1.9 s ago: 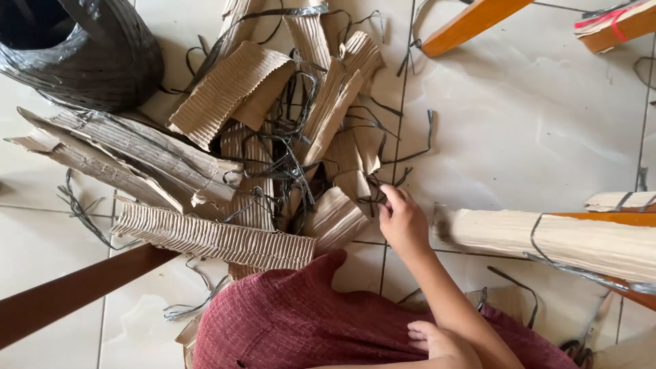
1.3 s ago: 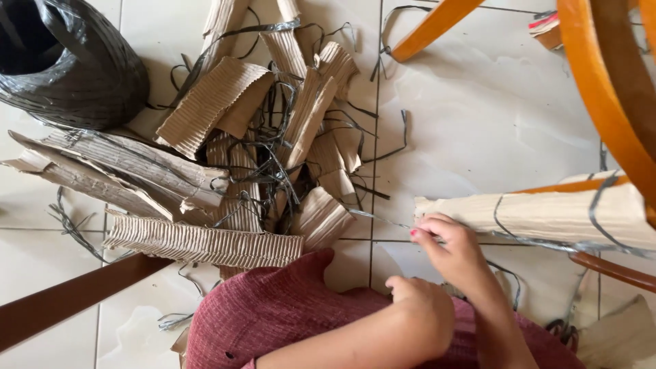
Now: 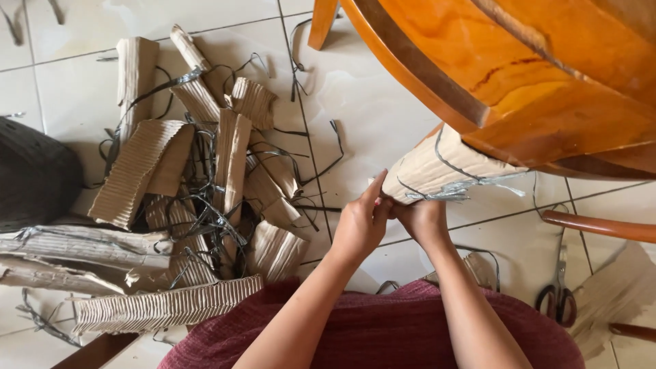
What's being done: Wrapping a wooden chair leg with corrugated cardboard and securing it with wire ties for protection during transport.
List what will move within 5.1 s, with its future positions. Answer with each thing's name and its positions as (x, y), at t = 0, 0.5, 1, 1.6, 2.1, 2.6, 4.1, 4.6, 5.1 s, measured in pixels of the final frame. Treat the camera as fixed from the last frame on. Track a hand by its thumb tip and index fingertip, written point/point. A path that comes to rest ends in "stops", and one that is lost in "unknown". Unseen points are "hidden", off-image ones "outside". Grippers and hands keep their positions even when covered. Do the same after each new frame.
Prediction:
dark grey plastic string tie: (388, 202) (383, 201) (409, 212) (427, 192) (361, 144) (361, 152) (395, 191) (398, 189) (404, 198)
left hand: (386, 204)/(383, 171) (374, 201)/(371, 167) (366, 199)/(367, 170) (357, 175)/(347, 149) (365, 165)/(378, 149) (344, 153)/(347, 158) (383, 201)/(401, 185) (394, 187)/(402, 191) (396, 197)/(403, 194)
right hand: (376, 201)/(396, 194) (363, 171)/(393, 192) (459, 185)/(451, 183) (421, 164)/(423, 176) (415, 164)/(413, 175) (422, 166)/(420, 173) (411, 206)/(395, 206) (403, 188)/(408, 176) (403, 192)/(402, 184)

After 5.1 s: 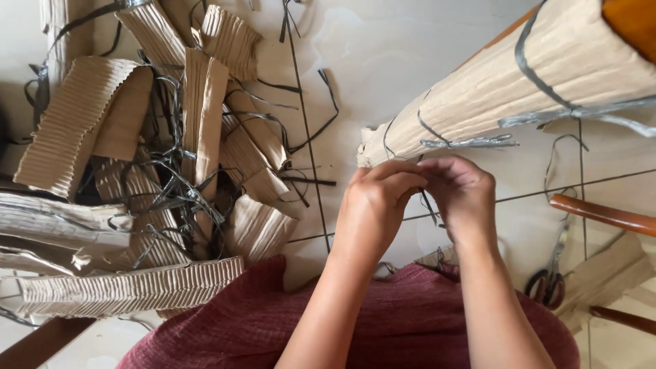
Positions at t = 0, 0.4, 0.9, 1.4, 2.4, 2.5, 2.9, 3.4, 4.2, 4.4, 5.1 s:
dark grey plastic string tie: (420, 184) (412, 166) (404, 169) (415, 173) (410, 152) (413, 152) (416, 153) (420, 156) (419, 154) (418, 154) (413, 154)
left hand: (415, 185)/(425, 184) (406, 187)/(419, 185) (403, 183)/(408, 178) (404, 188)/(405, 178) (348, 138)/(364, 151) (350, 138)/(365, 150) (393, 150)/(403, 166) (413, 163)/(416, 157) (412, 159)/(414, 155) (416, 158)/(415, 154) (417, 161)/(415, 161)
right hand: (416, 175)/(415, 166) (407, 158)/(406, 156) (411, 169)/(410, 174) (440, 162)/(418, 166) (442, 145)/(432, 156) (442, 141)/(432, 155) (439, 144)/(436, 150) (438, 159)/(425, 163) (429, 150)/(434, 161) (426, 159)/(432, 156) (428, 175)/(425, 175)

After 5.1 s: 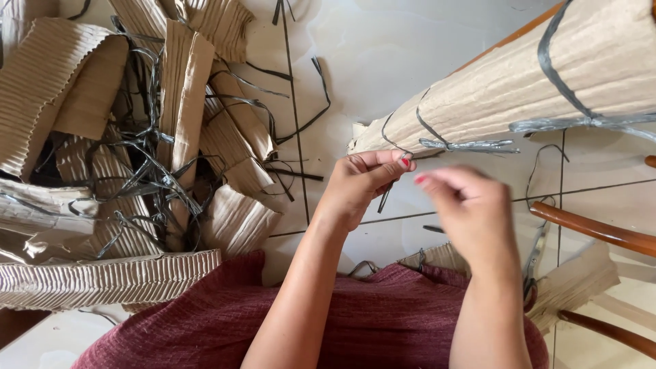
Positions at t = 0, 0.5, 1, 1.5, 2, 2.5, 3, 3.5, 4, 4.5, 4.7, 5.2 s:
left hand: (410, 162)/(407, 161) (405, 161)/(404, 159) (407, 162)/(407, 161) (399, 163)/(402, 162) (397, 165)/(403, 163) (395, 160)/(401, 156) (406, 164)/(405, 158) (405, 163)/(406, 162) (398, 162)/(398, 163) (366, 139)/(379, 146) (396, 160)/(391, 159) (413, 163)/(412, 164)
right hand: (421, 178)/(418, 178) (414, 170)/(413, 166) (408, 157)/(419, 157) (409, 156)/(408, 155) (409, 161)/(410, 161) (410, 160)/(416, 157) (408, 159)/(418, 156) (407, 159)/(410, 158) (401, 170)/(402, 168) (441, 156)/(440, 155) (440, 159)/(439, 160) (431, 179)/(426, 175)

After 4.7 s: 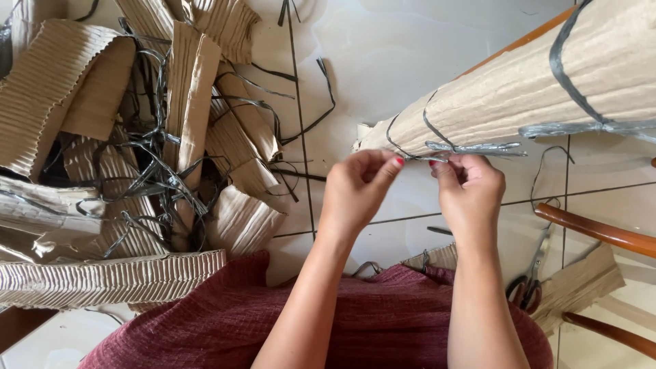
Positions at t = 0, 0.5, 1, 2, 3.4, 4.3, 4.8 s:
dark grey plastic string tie: (409, 156) (416, 158) (414, 156) (396, 153) stops
dark grey plastic string tie: (301, 175) (301, 175) (301, 175) (301, 175) (371, 191) (440, 185) (366, 109)
left hand: (398, 163)/(394, 162) (416, 166)/(414, 166) (406, 154)/(410, 159) (459, 302)/(446, 305) (365, 199)/(377, 187) (349, 137)/(336, 88) (338, 125)/(345, 101)
right hand: (442, 162)/(441, 162) (434, 181)/(429, 178) (447, 170)/(446, 168) (351, 193)/(349, 189) (375, 222)/(368, 203) (461, 129)/(455, 123) (419, 134)/(415, 124)

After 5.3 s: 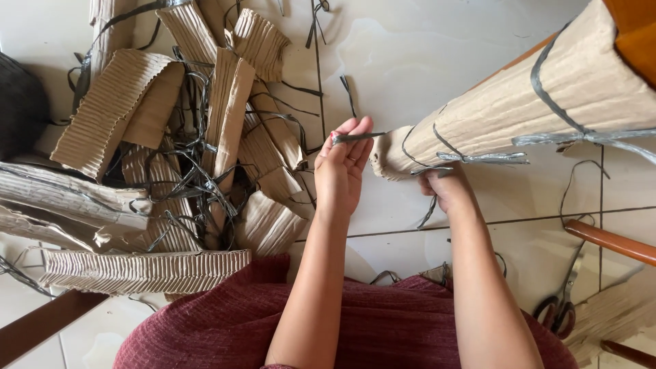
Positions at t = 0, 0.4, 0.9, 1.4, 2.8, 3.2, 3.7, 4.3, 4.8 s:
dark grey plastic string tie: (371, 135) (377, 150) (377, 162) (391, 184) (419, 174) (415, 179) (411, 179) (407, 181) (405, 176)
left hand: (337, 136)/(353, 125) (359, 143)/(376, 143) (369, 168)/(368, 167) (387, 185)/(389, 189) (415, 173)/(416, 177) (415, 181)/(413, 180) (416, 184)/(411, 182) (413, 188)/(411, 183) (399, 183)/(400, 188)
right hand: (422, 171)/(418, 158) (419, 169)/(413, 165) (424, 169)/(418, 178) (445, 167)/(444, 190) (446, 207)/(435, 212) (423, 210)/(414, 217) (409, 216)/(407, 231) (418, 187)/(414, 184) (416, 178)/(415, 176)

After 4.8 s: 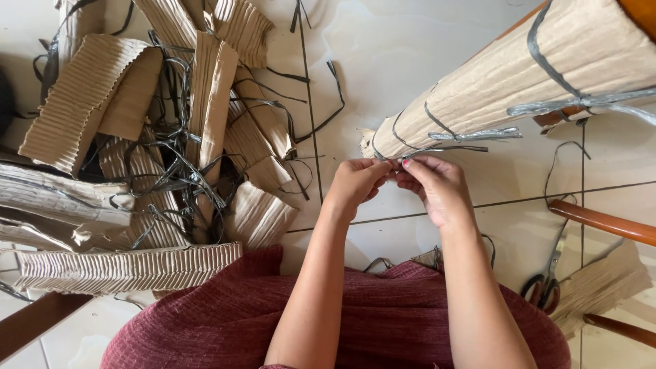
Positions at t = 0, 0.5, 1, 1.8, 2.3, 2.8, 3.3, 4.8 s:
dark grey plastic string tie: (394, 162) (395, 162) (392, 165) (384, 157) (388, 155) (381, 151) (378, 155) (400, 153)
left hand: (388, 169)/(389, 174) (386, 169)/(386, 172) (389, 173)/(383, 172) (382, 164)/(373, 165) (381, 151)/(379, 151) (374, 144)/(383, 151) (365, 153)/(363, 162) (395, 150)/(397, 152)
right hand: (405, 164)/(404, 162) (406, 163)/(414, 155) (399, 168)/(406, 157) (391, 173)/(396, 156) (384, 173)/(388, 163) (385, 174)/(382, 168) (395, 165)/(386, 160) (416, 158)/(410, 155)

